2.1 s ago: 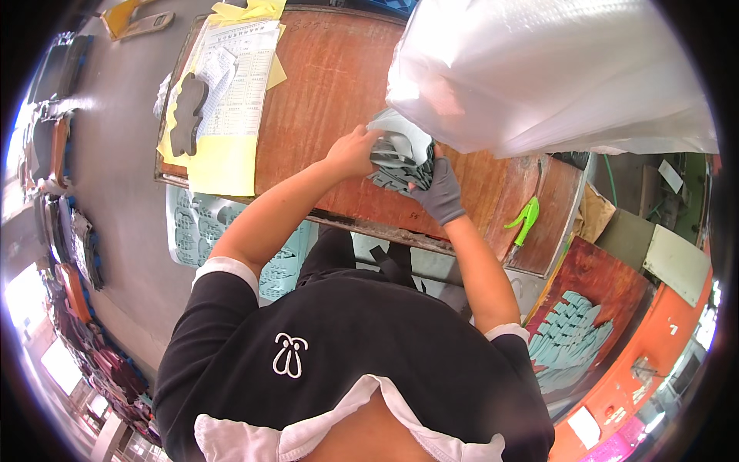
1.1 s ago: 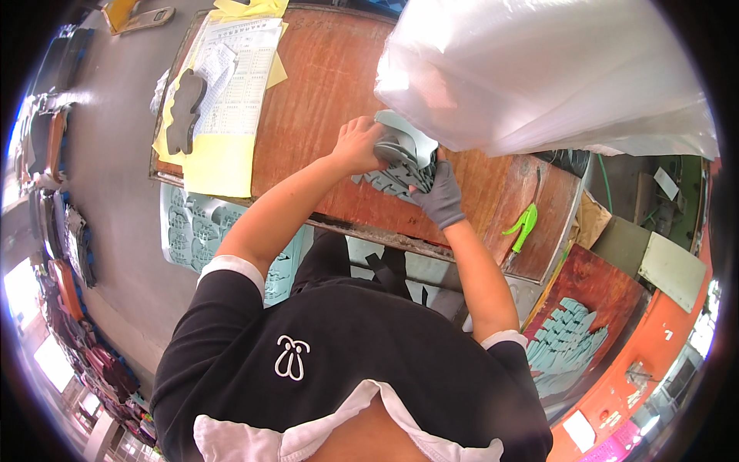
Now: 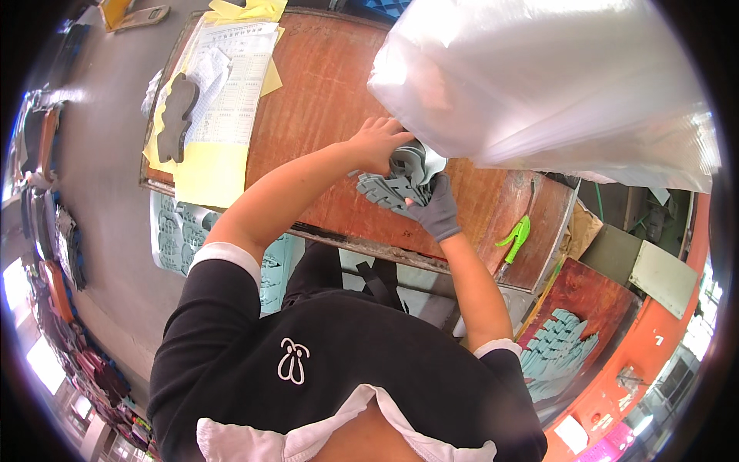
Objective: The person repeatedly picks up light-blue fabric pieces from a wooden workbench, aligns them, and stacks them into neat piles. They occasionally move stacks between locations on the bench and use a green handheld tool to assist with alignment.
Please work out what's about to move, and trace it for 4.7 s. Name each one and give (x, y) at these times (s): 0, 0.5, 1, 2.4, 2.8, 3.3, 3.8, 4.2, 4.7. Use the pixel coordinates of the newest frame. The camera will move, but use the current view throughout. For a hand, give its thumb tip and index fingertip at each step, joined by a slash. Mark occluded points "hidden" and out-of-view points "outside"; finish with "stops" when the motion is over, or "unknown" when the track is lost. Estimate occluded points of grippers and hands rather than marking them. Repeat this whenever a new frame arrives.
stack of light-blue fabric pieces: (403, 176) (402, 172) (378, 189) (366, 199) stops
left hand: (385, 173)/(412, 143) (376, 180)/(385, 165) (345, 206)/(355, 187) (336, 147)/(356, 143) (338, 159)/(360, 149) (352, 151)/(375, 141) (364, 150)/(374, 154) (356, 154)/(352, 151) (337, 199)/(360, 173)
right hand: (406, 201)/(434, 164) (406, 199)/(434, 162) (390, 225)/(402, 193) (377, 229)/(399, 199) (379, 232)/(396, 200) (374, 237)/(394, 203) (373, 237)/(393, 203) (373, 237)/(392, 201) (380, 227)/(398, 194)

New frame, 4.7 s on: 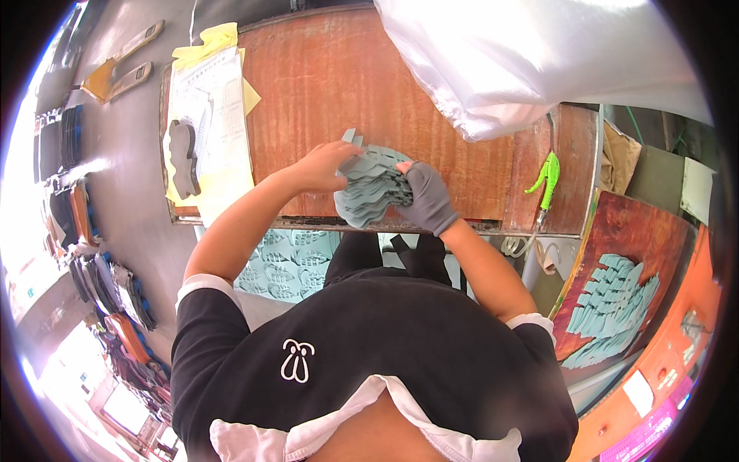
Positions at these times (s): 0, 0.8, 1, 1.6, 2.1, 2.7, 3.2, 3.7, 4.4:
stack of light-blue fabric pieces: (372, 182) (380, 162) (377, 158) (377, 139) (379, 146) (370, 149) (373, 143) stops
left hand: (343, 186)/(360, 154) (357, 179)/(362, 138) (361, 177)/(355, 124) (364, 153)/(359, 111) (358, 161)/(355, 116) (351, 168)/(348, 120) (363, 158)/(358, 121) (366, 148)/(358, 106) (349, 156)/(357, 125)
right hand: (395, 202)/(399, 165) (400, 181)/(409, 137) (392, 182)/(405, 132) (397, 163)/(400, 118) (401, 171)/(408, 125) (395, 172)/(402, 129) (392, 164)/(402, 121) (388, 157)/(402, 109) (391, 156)/(404, 115)

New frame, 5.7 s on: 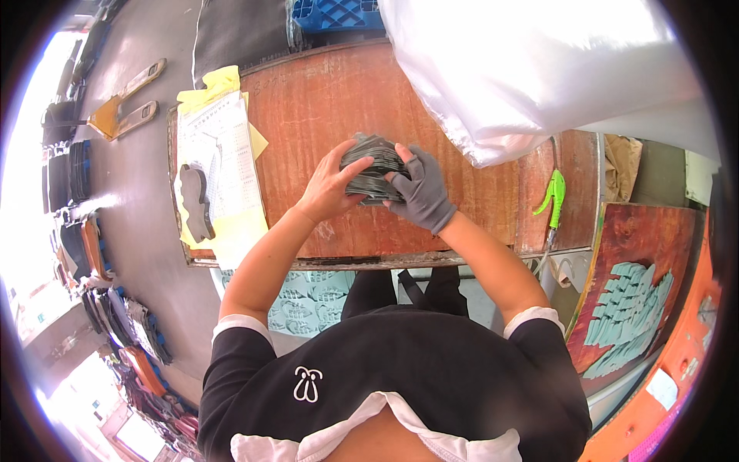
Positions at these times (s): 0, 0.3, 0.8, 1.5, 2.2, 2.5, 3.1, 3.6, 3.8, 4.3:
stack of light-blue fabric pieces: (374, 170) (375, 173) (374, 175) (375, 176) (371, 171) (371, 174) (372, 179) stops
left hand: (360, 197)/(372, 161) (360, 200)/(366, 177) (358, 200)/(364, 183) (359, 201)/(367, 180) (363, 209)/(370, 193) (370, 213)/(367, 188) (364, 203)/(370, 190) (366, 206)/(371, 197) (373, 199)/(375, 193) (382, 184)/(390, 172)

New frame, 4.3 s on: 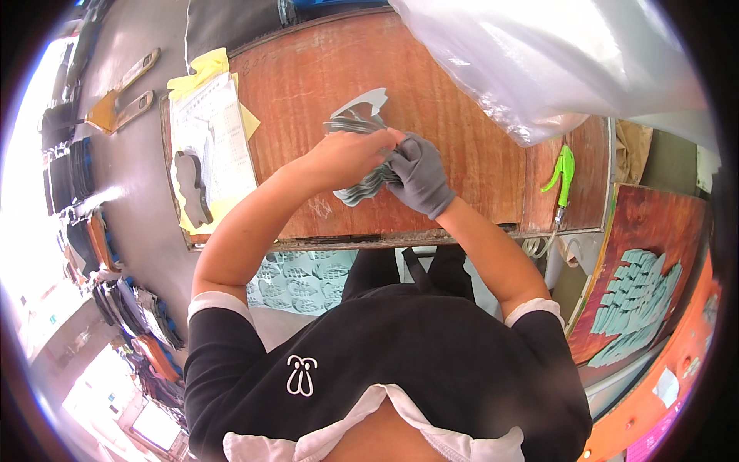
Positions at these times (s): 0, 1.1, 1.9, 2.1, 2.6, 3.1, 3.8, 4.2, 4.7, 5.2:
stack of light-blue fabric pieces: (365, 159) (365, 159) (373, 156) (376, 160) (375, 155) (369, 151) (372, 155) (373, 157) (379, 154) (382, 160)
left hand: (377, 159)/(386, 146) (343, 159)/(354, 152) (353, 174)/(371, 136) (349, 166)/(395, 137) (347, 170)/(367, 115) (342, 176)/(344, 122) (361, 176)/(351, 128) (370, 178)/(350, 127) (371, 172)/(361, 129) (362, 186)/(363, 149)
right hand: (389, 177)/(384, 153) (389, 180)/(386, 158) (389, 177)/(384, 144) (390, 179)/(384, 145) (391, 175)/(392, 131) (392, 170)/(394, 125) (394, 181)/(390, 132) (379, 181)/(379, 117) (399, 191)/(401, 120) (411, 162)/(418, 132)

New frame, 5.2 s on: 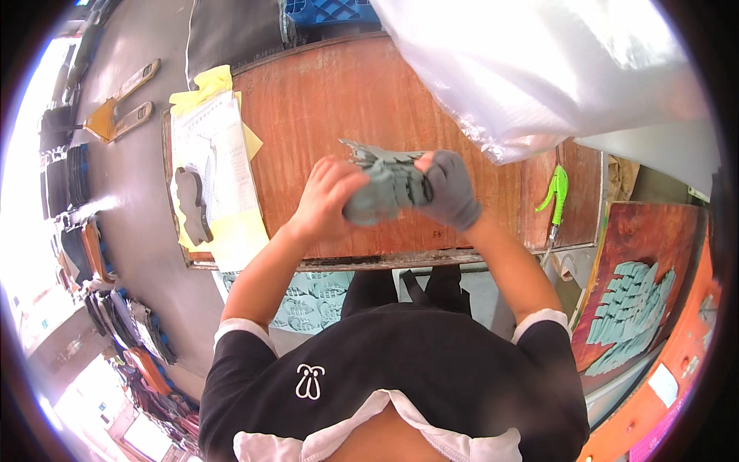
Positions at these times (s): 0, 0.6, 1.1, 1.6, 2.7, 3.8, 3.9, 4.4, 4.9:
stack of light-blue fabric pieces: (385, 185) (378, 204) (389, 209) (389, 207) (380, 195) (385, 167) (385, 166) (357, 185) (378, 171)
left hand: (364, 209)/(367, 174) (355, 234)/(367, 210) (357, 239)/(367, 219) (364, 240)/(366, 214) (353, 213)/(354, 170) (361, 189)/(364, 146) (361, 187)/(363, 142) (354, 160)/(369, 129) (347, 122)/(333, 101)
right hand: (411, 186)/(419, 157) (406, 213)/(410, 189) (421, 175)/(419, 149) (421, 173)/(417, 169) (419, 204)/(418, 156) (401, 186)/(411, 143) (400, 184)/(410, 143) (395, 191)/(386, 178) (395, 185)/(406, 181)

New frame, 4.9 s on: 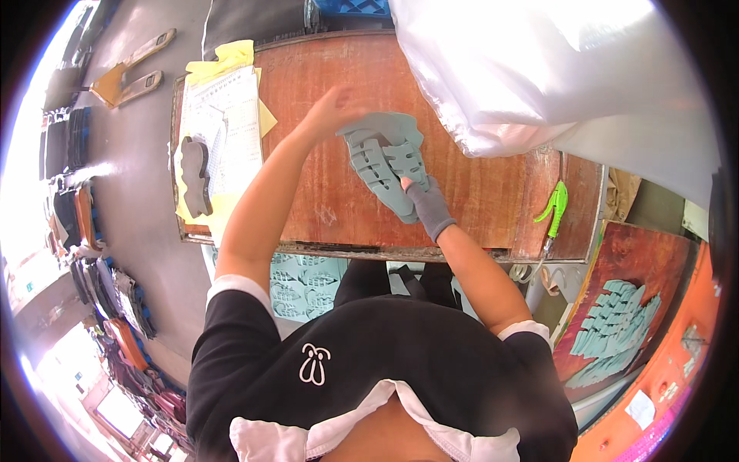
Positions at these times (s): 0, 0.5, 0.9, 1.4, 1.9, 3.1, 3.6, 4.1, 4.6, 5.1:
left hand: (364, 112)/(352, 90) (363, 136)/(353, 121) (363, 148)/(357, 141) (368, 188)/(373, 181) (360, 163)/(359, 166) (354, 151)/(359, 158) (355, 149)/(348, 147) (417, 173)/(399, 157) (387, 172)/(371, 165) (351, 175)/(340, 171)
right hand: (403, 180)/(412, 177) (414, 145)/(424, 124) (413, 140)/(414, 132) (401, 129)/(407, 109) (430, 121)/(431, 115) (419, 119)/(422, 117) (441, 149)/(441, 151) (448, 119)/(447, 121) (444, 119)/(442, 122) (436, 126)/(446, 119)

